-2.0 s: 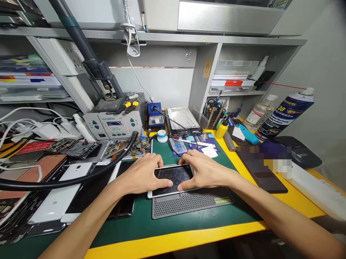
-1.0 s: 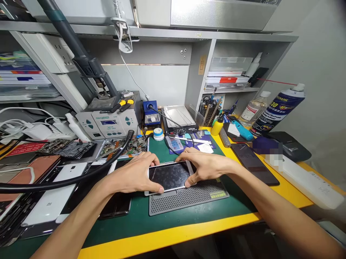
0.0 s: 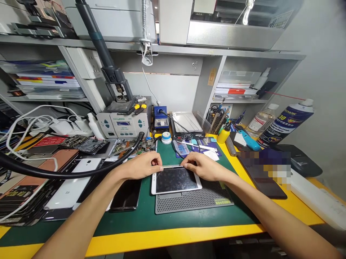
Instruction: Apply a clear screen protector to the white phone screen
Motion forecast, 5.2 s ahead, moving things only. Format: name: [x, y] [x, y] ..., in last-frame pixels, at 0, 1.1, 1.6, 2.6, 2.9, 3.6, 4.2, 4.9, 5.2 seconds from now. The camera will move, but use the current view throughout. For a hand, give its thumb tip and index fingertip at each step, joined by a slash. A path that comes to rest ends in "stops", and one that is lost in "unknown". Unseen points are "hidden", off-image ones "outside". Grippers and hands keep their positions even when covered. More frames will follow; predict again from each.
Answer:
white smartphone: [176, 180] [176, 179] [176, 180] [176, 180] [175, 179] [175, 179] [173, 165] [175, 163] [180, 172]
left hand: [166, 168]/[160, 169] [161, 176]/[160, 171] [162, 172]/[160, 172] [164, 176]/[160, 171] [163, 190]/[162, 171] [165, 187]/[164, 180] [166, 153]/[163, 156] [177, 159]/[175, 149] [183, 168]/[182, 155]
right hand: [185, 165]/[182, 168] [193, 187]/[183, 166] [188, 168]/[183, 169] [188, 166]/[184, 165] [194, 193]/[183, 164] [188, 181]/[188, 171] [187, 162]/[192, 168] [180, 184]/[182, 175] [186, 175]/[190, 159]

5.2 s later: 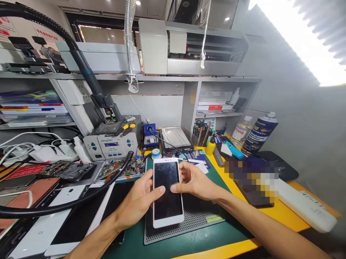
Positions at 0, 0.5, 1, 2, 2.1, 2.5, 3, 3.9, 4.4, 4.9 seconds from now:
white smartphone: [167, 191] [167, 196] [156, 186] [161, 188] [161, 188] [161, 186] [157, 184] [157, 182] [165, 196] [166, 196]
white cleaning wipe: [202, 168] [201, 169] [201, 169] [192, 175] [188, 188] [177, 187] [173, 192] [172, 200] [176, 178] [182, 172]
left hand: [169, 187]/[169, 172] [170, 187]/[173, 176] [155, 172]/[155, 165] [158, 172]/[162, 170] [158, 173]/[162, 170] [157, 171]/[160, 169] [154, 169]/[156, 170] [153, 169]/[156, 167] [166, 180]/[167, 181] [165, 180]/[165, 180]
right hand: [173, 194]/[177, 176] [186, 153]/[185, 164] [201, 168]/[204, 163] [196, 167]/[202, 166] [189, 177]/[195, 174] [172, 180]/[175, 177] [170, 187]/[173, 184] [170, 198]/[175, 188] [174, 178]/[179, 174] [184, 165]/[185, 163]

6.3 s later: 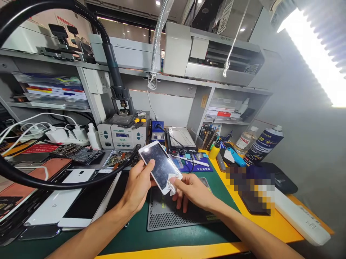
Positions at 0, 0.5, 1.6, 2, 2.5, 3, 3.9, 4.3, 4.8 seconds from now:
white smartphone: [161, 166] [159, 165] [177, 192] [178, 203] [178, 213] [178, 202] [177, 212] [176, 202] [176, 194]
white cleaning wipe: [172, 184] [166, 189] [187, 172] [189, 174] [179, 179] [191, 174] [176, 176] [182, 172] [189, 167]
left hand: [159, 159]/[158, 158] [158, 159]/[158, 159] [178, 179]/[182, 175] [184, 187]/[188, 191] [185, 194]/[176, 203] [182, 185]/[182, 194] [182, 193]/[169, 202] [180, 186]/[174, 196] [178, 179]/[183, 180]
right hand: [171, 177]/[173, 190] [165, 185]/[173, 182] [186, 166]/[180, 161] [187, 167]/[191, 177] [176, 172]/[188, 183] [188, 169]/[191, 180] [174, 171]/[191, 180] [180, 166]/[193, 179] [188, 163]/[190, 175]

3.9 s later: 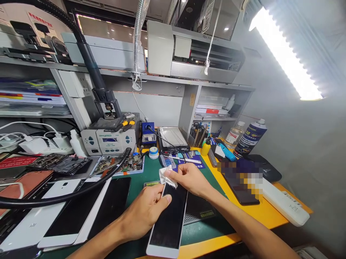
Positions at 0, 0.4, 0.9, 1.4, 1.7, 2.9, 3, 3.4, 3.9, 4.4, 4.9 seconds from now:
white smartphone: [169, 214] [168, 204] [167, 196] [162, 186] [155, 176] [153, 171] [153, 170] [155, 174] [164, 186] [168, 192] [169, 204]
white cleaning wipe: [168, 177] [174, 172] [179, 167] [173, 177] [171, 189] [159, 195] [163, 193] [172, 192] [173, 184] [175, 176] [178, 176]
left hand: [173, 194]/[162, 205] [171, 187]/[166, 198] [168, 180]/[174, 181] [159, 172]/[164, 170] [152, 165]/[156, 163] unknown
right hand: [165, 172]/[183, 179] [171, 167]/[185, 178] [179, 163]/[181, 174] [171, 174]/[177, 190] [169, 185]/[173, 201] [156, 191]/[163, 188] [159, 188]/[166, 190] [168, 190]/[174, 186] [171, 182]/[169, 160] [174, 172]/[175, 164] [174, 172]/[176, 175]

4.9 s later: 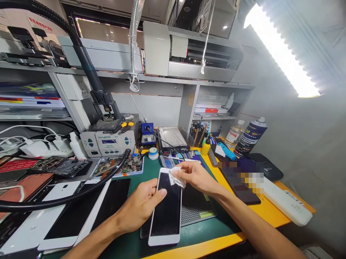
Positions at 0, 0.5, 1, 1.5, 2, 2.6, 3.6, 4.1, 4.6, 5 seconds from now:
white smartphone: [167, 205] [168, 211] [170, 203] [171, 194] [165, 193] [153, 177] [148, 171] [148, 172] [162, 190] [168, 201]
white cleaning wipe: [177, 177] [167, 180] [168, 179] [180, 178] [174, 173] [169, 191] [149, 201] [170, 187] [174, 179] [177, 170]
left hand: [172, 189]/[170, 198] [172, 192]/[165, 201] [175, 193]/[176, 198] [169, 190]/[173, 192] [164, 180]/[168, 179] [152, 167]/[154, 164] [146, 164]/[147, 162] [150, 167]/[146, 160] [163, 184]/[162, 173] [172, 192]/[164, 197]
right hand: [173, 173]/[175, 176] [164, 175]/[177, 177] [165, 174]/[176, 176] [174, 172]/[176, 177] [170, 167]/[173, 178] [165, 189]/[168, 191] [147, 199]/[160, 185] [165, 184]/[171, 196] [172, 175]/[174, 180] [176, 164]/[178, 175]

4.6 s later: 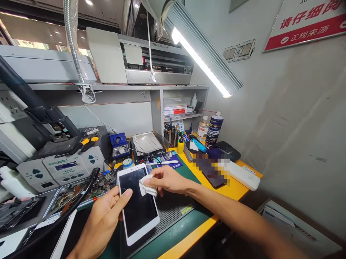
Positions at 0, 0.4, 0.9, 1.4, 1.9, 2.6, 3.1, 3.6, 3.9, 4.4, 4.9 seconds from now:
white smartphone: [137, 201] [143, 211] [148, 230] [137, 209] [128, 193] [123, 191] [134, 188] [144, 178] [141, 187] [135, 178] [133, 186]
white cleaning wipe: [148, 186] [150, 177] [141, 190] [157, 171] [171, 159] [161, 160] stops
left hand: [137, 195]/[137, 184] [145, 200]/[140, 208] [150, 204]/[138, 218] unknown
right hand: [145, 183]/[151, 187] [149, 171]/[155, 181] [136, 185]/[154, 189] [155, 167]/[157, 176] [166, 161]/[168, 160] [148, 179]/[148, 166] [153, 204]/[139, 174] [156, 176]/[139, 187] [150, 171]/[136, 197] [143, 192]/[137, 183] [138, 216]/[137, 177]

